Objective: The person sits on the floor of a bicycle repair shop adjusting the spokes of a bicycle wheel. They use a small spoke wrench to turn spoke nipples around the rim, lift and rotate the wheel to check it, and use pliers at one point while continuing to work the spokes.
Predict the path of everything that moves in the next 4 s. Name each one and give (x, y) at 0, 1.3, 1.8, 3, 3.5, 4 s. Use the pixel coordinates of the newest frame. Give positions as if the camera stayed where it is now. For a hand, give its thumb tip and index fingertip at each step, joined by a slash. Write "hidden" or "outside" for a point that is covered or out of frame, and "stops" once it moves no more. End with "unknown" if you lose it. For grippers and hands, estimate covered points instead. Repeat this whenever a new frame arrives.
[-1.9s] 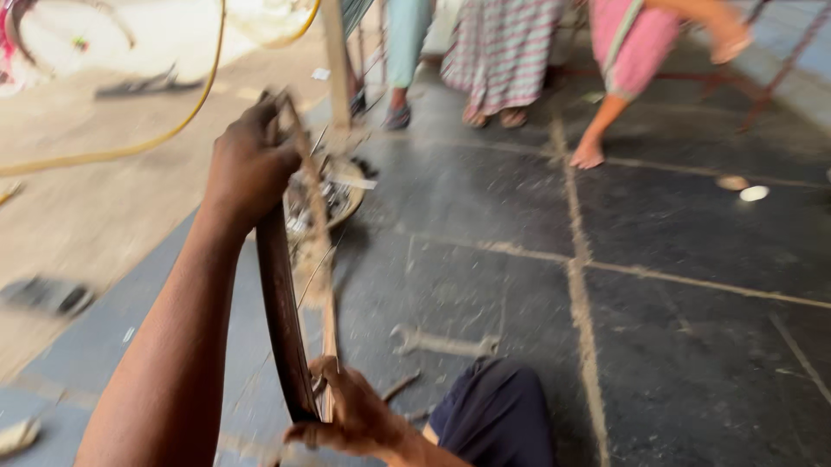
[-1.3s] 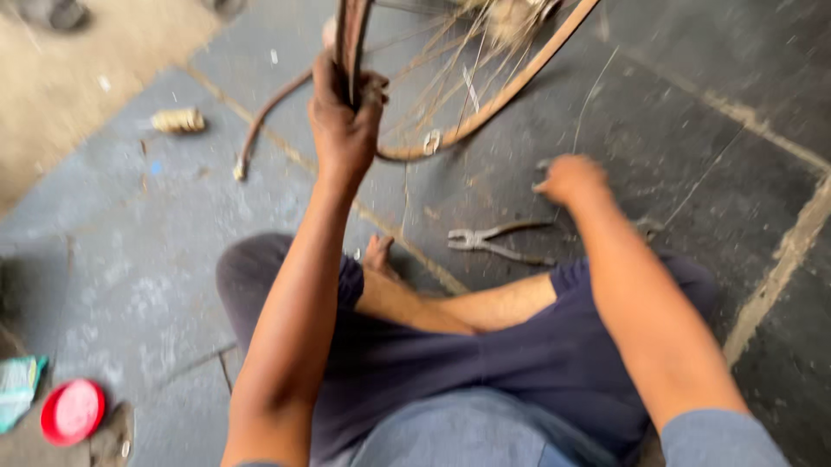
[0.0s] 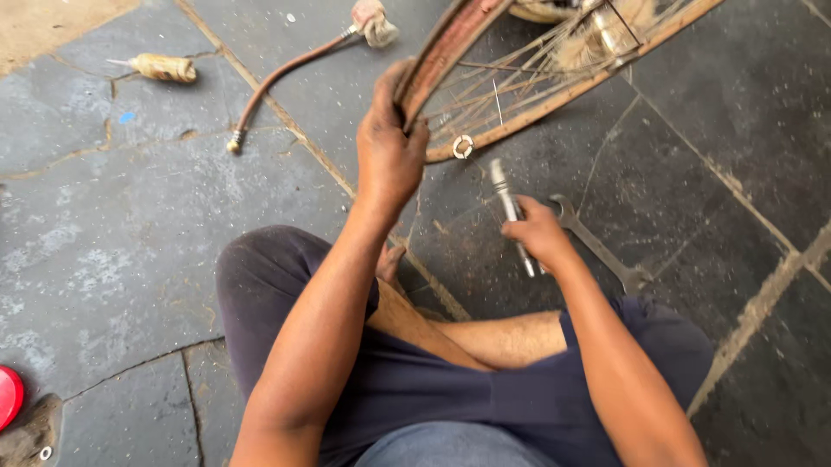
rusty spoked bicycle wheel: (571, 32) outside outside outside outside outside
small ring-shaped spoke wrench: (462, 147) hidden hidden outside stops
metal pliers: (514, 218) (521, 211) (537, 222) stops
large double open-ended spanner: (597, 245) (597, 245) (587, 247) (588, 248) (614, 230) (610, 236)
left hand: (418, 122)/(400, 60) (367, 118)/(341, 70) (358, 122)/(331, 78) (386, 124)/(361, 79) (392, 126)/(366, 81) (399, 130)/(375, 87)
right hand: (506, 222)/(506, 193) (507, 240)/(510, 225) (598, 284)/(617, 253) (599, 291)/(611, 275) (617, 269)/(635, 265) (603, 273)/(619, 271)

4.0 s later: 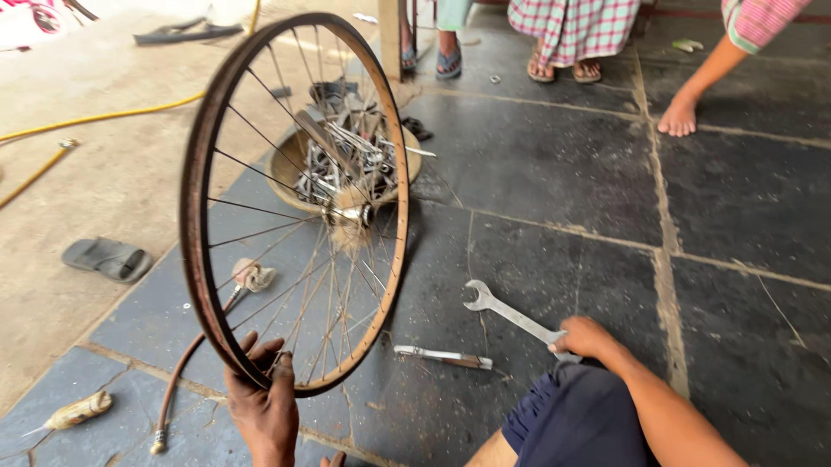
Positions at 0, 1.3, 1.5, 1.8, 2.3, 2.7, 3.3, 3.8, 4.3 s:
rusty spoked bicycle wheel: (335, 214) (327, 223) (329, 224) (335, 220) (326, 269) (326, 263) (323, 272) (313, 295) (310, 299)
small ring-shaped spoke wrench: (495, 79) (495, 79) (495, 79) (465, 244) (437, 272) (415, 326) (388, 349) (337, 408) (348, 408)
large double open-ended spanner: (522, 320) (514, 305) stops
left hand: (284, 358)/(251, 338) (267, 387)/(232, 369) (263, 389)/(225, 374) (266, 387)/(229, 368) (281, 367)/(244, 345) (286, 358)/(249, 333) (293, 360)/(259, 334) (292, 355)/(252, 328) (294, 352)/(252, 326)
right hand: (551, 349)/(563, 338) (541, 174)/(521, 195) (531, 187)/(503, 204) (506, 245)/(477, 251) (456, 265)/(453, 257) (430, 312)/(425, 308) (396, 355)/(392, 341) (384, 396)/(378, 382) (353, 415)/(354, 407)

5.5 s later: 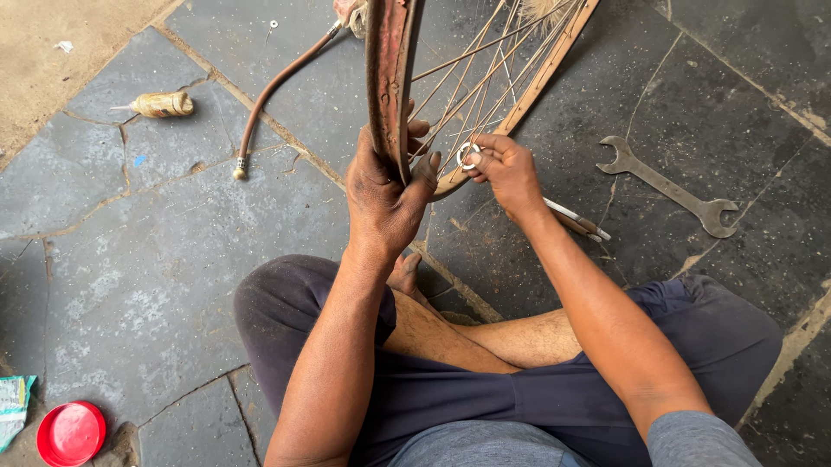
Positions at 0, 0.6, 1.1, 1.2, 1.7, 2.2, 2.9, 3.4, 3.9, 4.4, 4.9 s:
rusty spoked bicycle wheel: (487, 45) (493, 33) (486, 28) (485, 32) (541, 11) outside outside outside (669, 24) outside outside
left hand: (436, 157)/(405, 106) (428, 156)/(395, 106) (403, 145)/(366, 95) (397, 143)/(362, 94) (461, 185)/(418, 132) (432, 173)/(442, 163) (475, 182)/(486, 188) (484, 179)/(494, 184) (550, 205)/(562, 207) (535, 195)/(544, 201) (517, 178)/(525, 177)
right hand: (473, 154)/(470, 139) (469, 154)/(469, 151) (459, 165)/(449, 155) (452, 163)/(451, 156) (471, 161)/(485, 165) (457, 188)/(450, 194) (504, 167)/(488, 171) (538, 185)/(504, 193) (552, 183)/(537, 187) (579, 157)/(542, 166) (572, 114)/(551, 130)

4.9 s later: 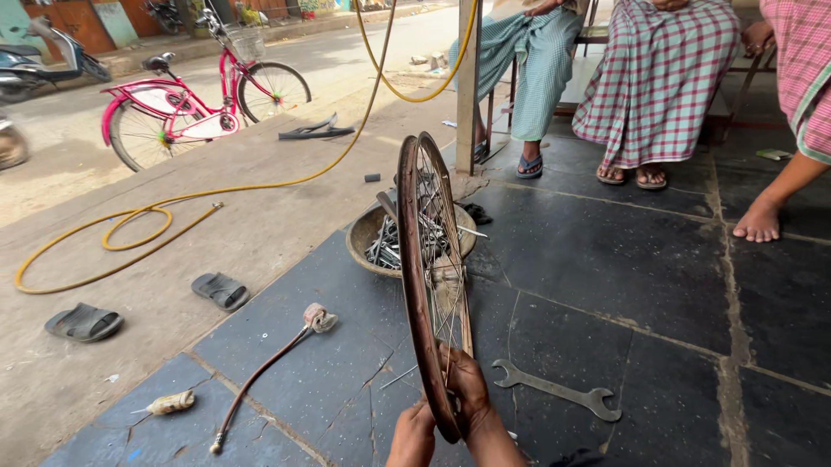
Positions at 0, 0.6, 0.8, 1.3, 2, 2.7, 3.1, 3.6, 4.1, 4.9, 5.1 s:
rusty spoked bicycle wheel: (438, 279) (442, 276) (443, 272) (465, 234) (496, 295) (512, 298) (494, 295) (474, 294) (536, 299) (541, 302) (555, 306)
left hand: (439, 405)/(449, 405) (455, 290)/(416, 245) (452, 253)/(417, 215) (485, 252)/(445, 212) (459, 418)/(458, 442) (486, 424)/(481, 436) (476, 416)/(474, 428) (460, 421)/(463, 441) (473, 414)/(479, 434) (478, 410)/(478, 413) (481, 403)/(493, 410)
right hand: (447, 346)/(436, 359) (453, 352)/(448, 368) (451, 344)/(447, 354) (464, 341)/(463, 348) (464, 368)/(453, 366) (475, 363)/(466, 358) (471, 362)/(460, 350) (462, 364)/(449, 363) (480, 364)/(477, 353) (483, 368)/(484, 357) (487, 362)/(486, 354)

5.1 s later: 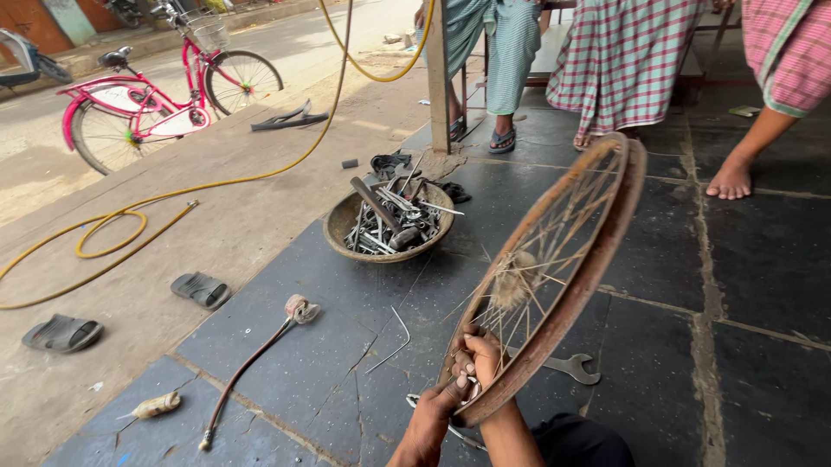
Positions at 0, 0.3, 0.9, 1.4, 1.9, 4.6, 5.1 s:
rusty spoked bicycle wheel: (530, 279) (491, 264) (416, 272) (419, 273) (419, 274) (429, 289) (428, 262)
small ring-shaped spoke wrench: (469, 384) (449, 393) (407, 412) (406, 416) (396, 415) (380, 412) (387, 405)
left hand: (461, 379)/(475, 385) (434, 376)/(449, 389) (394, 270)/(341, 227) (385, 277)/(343, 231) (376, 260)/(338, 220) unknown
right hand: (467, 339)/(466, 331) (440, 329)/(437, 323) (399, 406)/(392, 392) (402, 403)/(394, 401) (381, 402)/(387, 392) (387, 422)/(372, 399) (392, 402)/(380, 395)

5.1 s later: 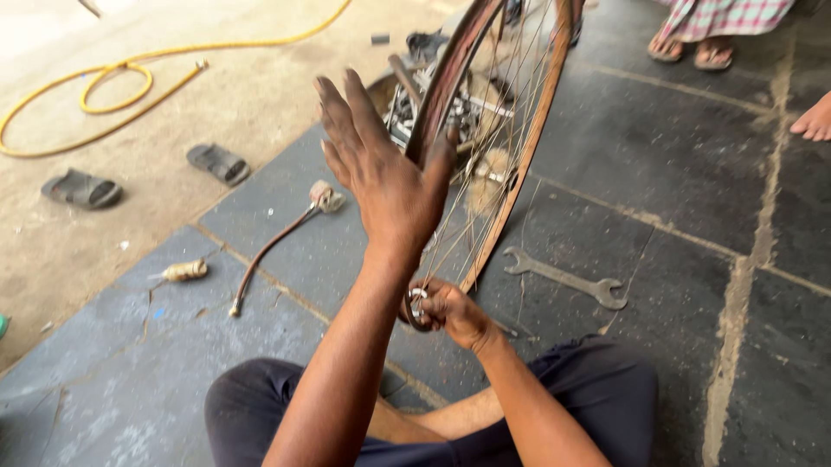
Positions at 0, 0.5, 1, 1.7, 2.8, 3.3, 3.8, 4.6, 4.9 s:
small ring-shaped spoke wrench: (417, 302) (421, 305) (421, 305) (431, 293) hidden hidden hidden (429, 292) (432, 291)
left hand: (452, 134)/(337, 76) (469, 142)/(366, 77) (502, 194)/(490, 115) (536, 192)/(534, 132) (525, 139)/(501, 71) (529, 145)/(508, 80) (527, 149)/(507, 70) (498, 149)/(477, 83) (497, 147)/(472, 68)
right hand: (423, 300)/(409, 292) (421, 298)/(411, 290) (422, 294)/(414, 294) (427, 286)/(424, 281) (429, 277)/(424, 274) (428, 276)/(422, 279) (422, 280)/(422, 274) (429, 284)/(421, 273) (428, 286)/(422, 280)

